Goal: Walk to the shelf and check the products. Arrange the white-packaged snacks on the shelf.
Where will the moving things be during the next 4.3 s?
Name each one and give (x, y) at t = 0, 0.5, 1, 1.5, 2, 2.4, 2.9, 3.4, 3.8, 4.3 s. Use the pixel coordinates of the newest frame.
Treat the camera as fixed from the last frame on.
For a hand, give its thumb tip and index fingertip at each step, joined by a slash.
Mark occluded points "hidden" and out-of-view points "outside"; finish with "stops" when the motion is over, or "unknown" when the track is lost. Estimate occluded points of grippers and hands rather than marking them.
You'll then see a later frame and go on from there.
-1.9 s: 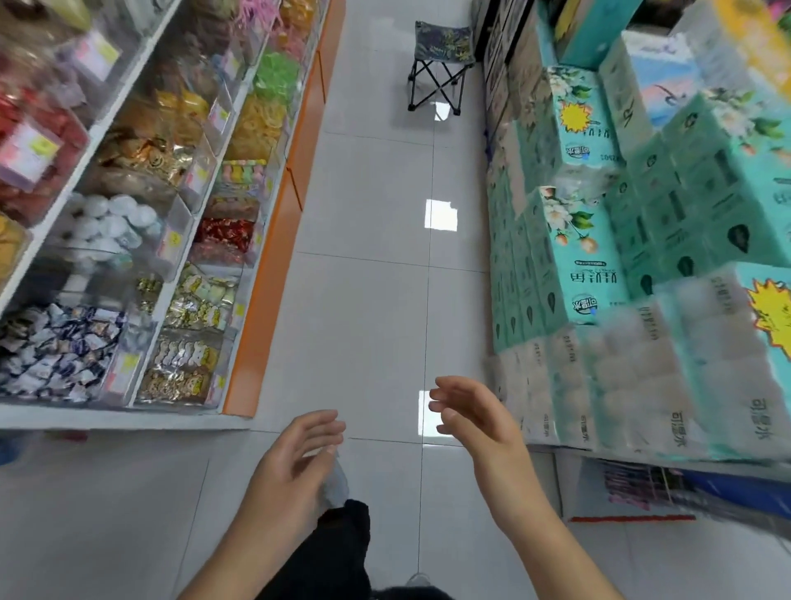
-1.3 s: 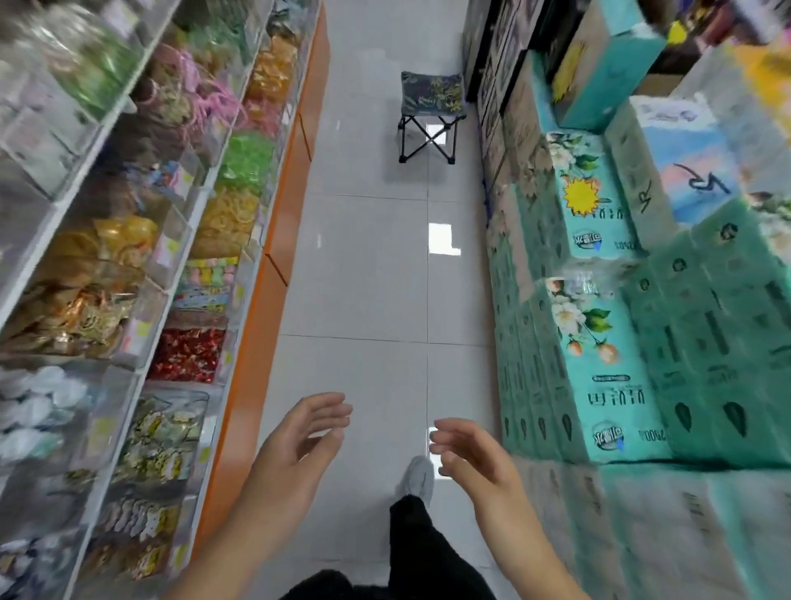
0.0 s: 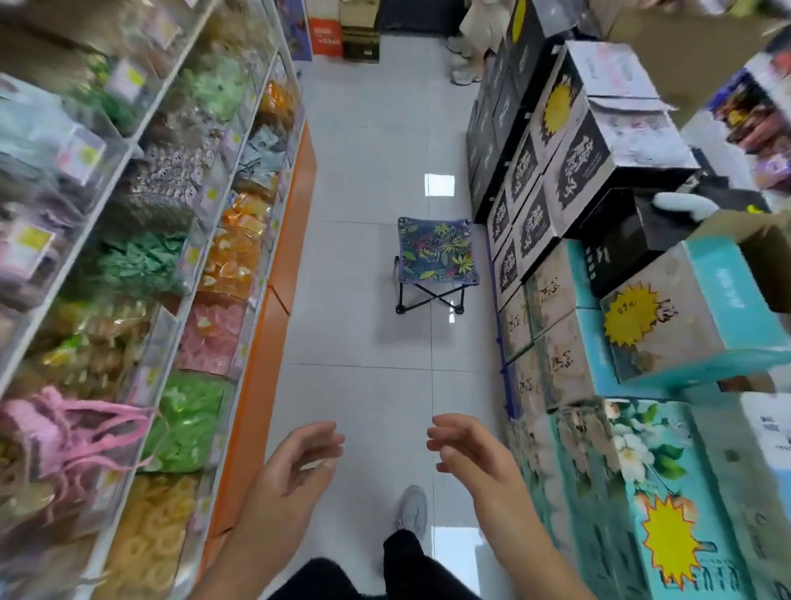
white snack packet: hidden hidden hidden hidden hidden hidden (266, 146) (254, 154) (249, 158) (266, 177)
left hand: (326, 468)/(334, 436) (315, 256)/(321, 235) (326, 113)/(330, 99) (282, 84)/(280, 72) (260, 102)/(251, 96) (274, 181)/(263, 174) (280, 189)/(271, 183) (269, 172)/(252, 165) (269, 175)/(255, 166) (270, 184)/(254, 167)
right hand: (446, 453)/(436, 427) (396, 210)/(389, 196) (397, 130)/(392, 123) (329, 60)/(322, 51) (276, 75)/(266, 77) (278, 156)/(271, 158) (284, 169)/(276, 166) (261, 162)/(244, 148) (264, 158)/(247, 156) (273, 171)/(257, 174)

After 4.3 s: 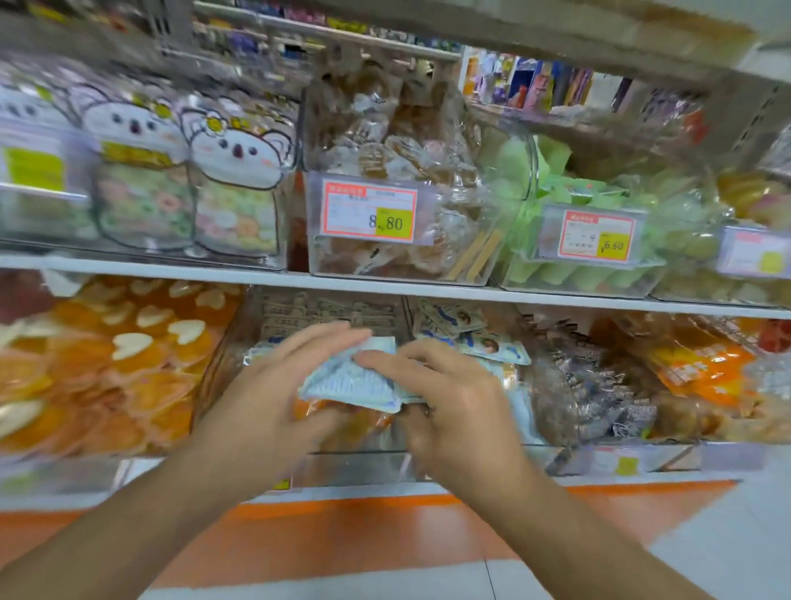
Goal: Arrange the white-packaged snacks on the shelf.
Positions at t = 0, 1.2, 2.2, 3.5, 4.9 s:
white snack packet: (352, 377) (273, 389) hidden hidden hidden
white snack packet: (447, 318) (439, 344) hidden hidden hidden
white snack packet: hidden (458, 432) (458, 432) (458, 432) (293, 339)
white snack packet: hidden hidden (501, 427) (501, 427) (347, 367)
left hand: (358, 406)/(371, 329) (372, 392)/(376, 360) (360, 406)/(362, 340) (363, 399)/(375, 366) (329, 365)/(319, 353)
right hand: (419, 403)/(366, 350) (443, 367)/(440, 326) (444, 381)/(431, 318) (476, 389)/(472, 369) (357, 370)/(369, 366)

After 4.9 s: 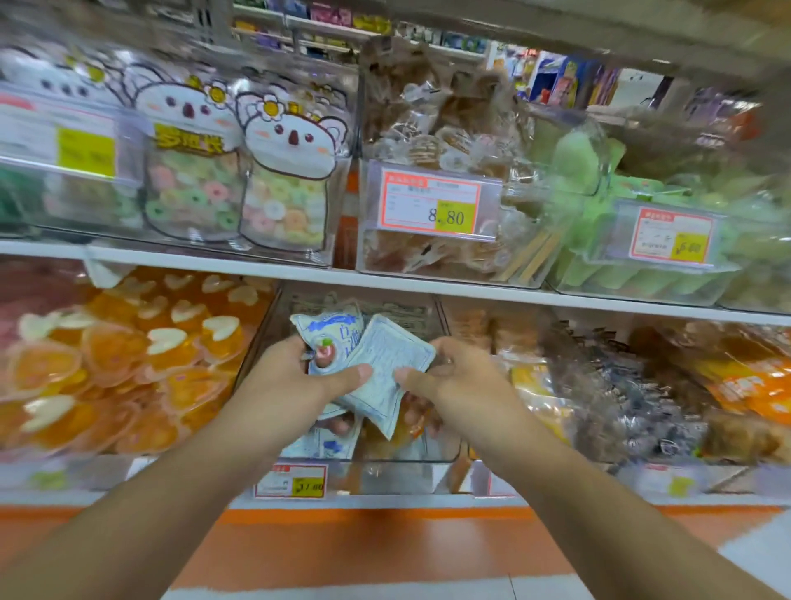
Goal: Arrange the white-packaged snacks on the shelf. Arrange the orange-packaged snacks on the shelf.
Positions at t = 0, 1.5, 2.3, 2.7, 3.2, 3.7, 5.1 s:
white snack packet: (386, 371) (396, 312) (396, 312) (396, 312) (396, 312) (396, 312) hidden
orange snack packet: hidden (416, 414) (433, 368) (506, 383) (560, 428) stops
left hand: (371, 369)/(359, 355) (431, 453)/(434, 380) (425, 358)/(411, 352) (498, 392)/(495, 375) (469, 398)/(481, 370) (408, 444)/(404, 417) (377, 408)/(384, 386)
right hand: (398, 375)/(409, 370) (444, 414)/(437, 372) (461, 380)/(476, 375) (553, 382)/(558, 377) (576, 413)/(556, 385) (438, 426)/(425, 403) (400, 384)/(382, 341)

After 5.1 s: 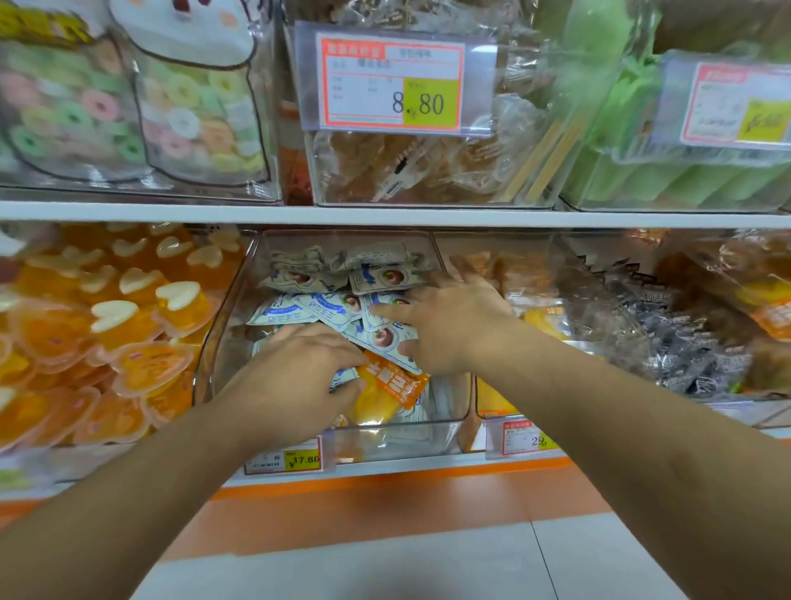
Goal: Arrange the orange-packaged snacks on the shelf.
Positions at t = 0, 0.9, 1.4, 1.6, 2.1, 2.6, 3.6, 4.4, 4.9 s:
orange snack packet: (386, 386) (447, 336) (583, 377) stops
orange snack packet: hidden hidden hidden hidden (307, 407) (307, 407) (322, 393) (362, 326) (445, 343)
orange snack packet: hidden hidden hidden hidden hidden hidden hidden (412, 371) (600, 348)
left hand: (370, 370)/(377, 344) (423, 353)/(421, 333) (363, 376)/(378, 352) (299, 380)/(314, 336) (255, 388)/(276, 333) (256, 376)/(274, 322) (256, 373)/(271, 328) (336, 350)/(341, 317) (422, 359)/(413, 347)
right hand: (395, 341)/(372, 295) (449, 338)/(451, 335) (584, 366)/(561, 331) (492, 358)/(468, 311) (331, 384)/(282, 359) (316, 373)/(295, 363) (326, 405)/(314, 369) (407, 342)/(400, 308) (640, 348)/(612, 336)

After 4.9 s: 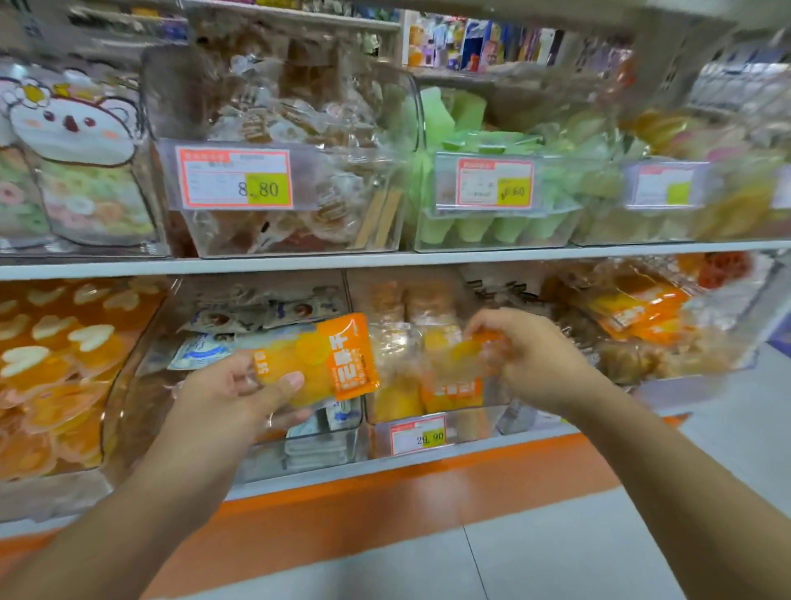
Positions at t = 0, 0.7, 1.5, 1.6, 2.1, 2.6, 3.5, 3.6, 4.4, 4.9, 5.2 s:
orange snack packet: (315, 361) (412, 345) (392, 384) stops
orange snack packet: (457, 356) (412, 401) hidden hidden hidden hidden hidden hidden hidden hidden hidden
orange snack packet: hidden (210, 410) (210, 410) (201, 429) (247, 363) (445, 376) (452, 374) stops
orange snack packet: hidden hidden hidden hidden hidden (225, 394) (192, 385) (199, 390) (271, 387) (441, 336) (404, 337)
left hand: (300, 376)/(284, 366) (365, 381)/(359, 356) (141, 391)/(161, 362) (136, 394)/(159, 367) (165, 377)/(179, 336) (249, 387)/(257, 366) (135, 401)/(146, 352) (133, 399)/(145, 351) (226, 370)/(232, 349) (287, 384)/(290, 361) (218, 383)/(226, 353)
right hand: (491, 354)/(466, 346) (433, 354)/(429, 335) (224, 422)/(210, 379) (214, 432)/(196, 405) (274, 363)/(266, 353) (461, 385)/(434, 357) (225, 397)/(206, 346) (230, 405)/(216, 356) (276, 386)/(282, 364) (452, 362)/(444, 311) (405, 369)/(391, 319)

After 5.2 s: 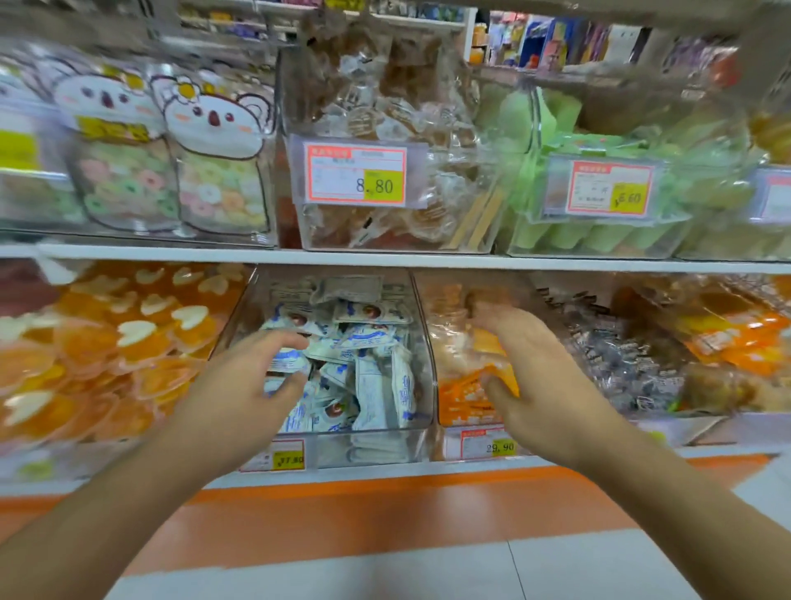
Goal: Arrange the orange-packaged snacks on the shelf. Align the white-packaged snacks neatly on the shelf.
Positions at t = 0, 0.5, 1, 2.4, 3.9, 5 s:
white snack packet: (371, 393) (374, 392) (334, 336) hidden hidden hidden
white snack packet: hidden hidden hidden (253, 358) (271, 353) (230, 367)
left hand: (307, 371)/(315, 342) (265, 383)/(279, 358) (303, 367)/(305, 324) (265, 359)/(248, 342) (233, 375)/(254, 336) (229, 355)/(241, 338)
right hand: (486, 374)/(474, 323) (365, 361)/(362, 324) (371, 317)/(364, 334) (356, 353)/(331, 339) (275, 358)/(277, 305) (322, 422)/(308, 397)

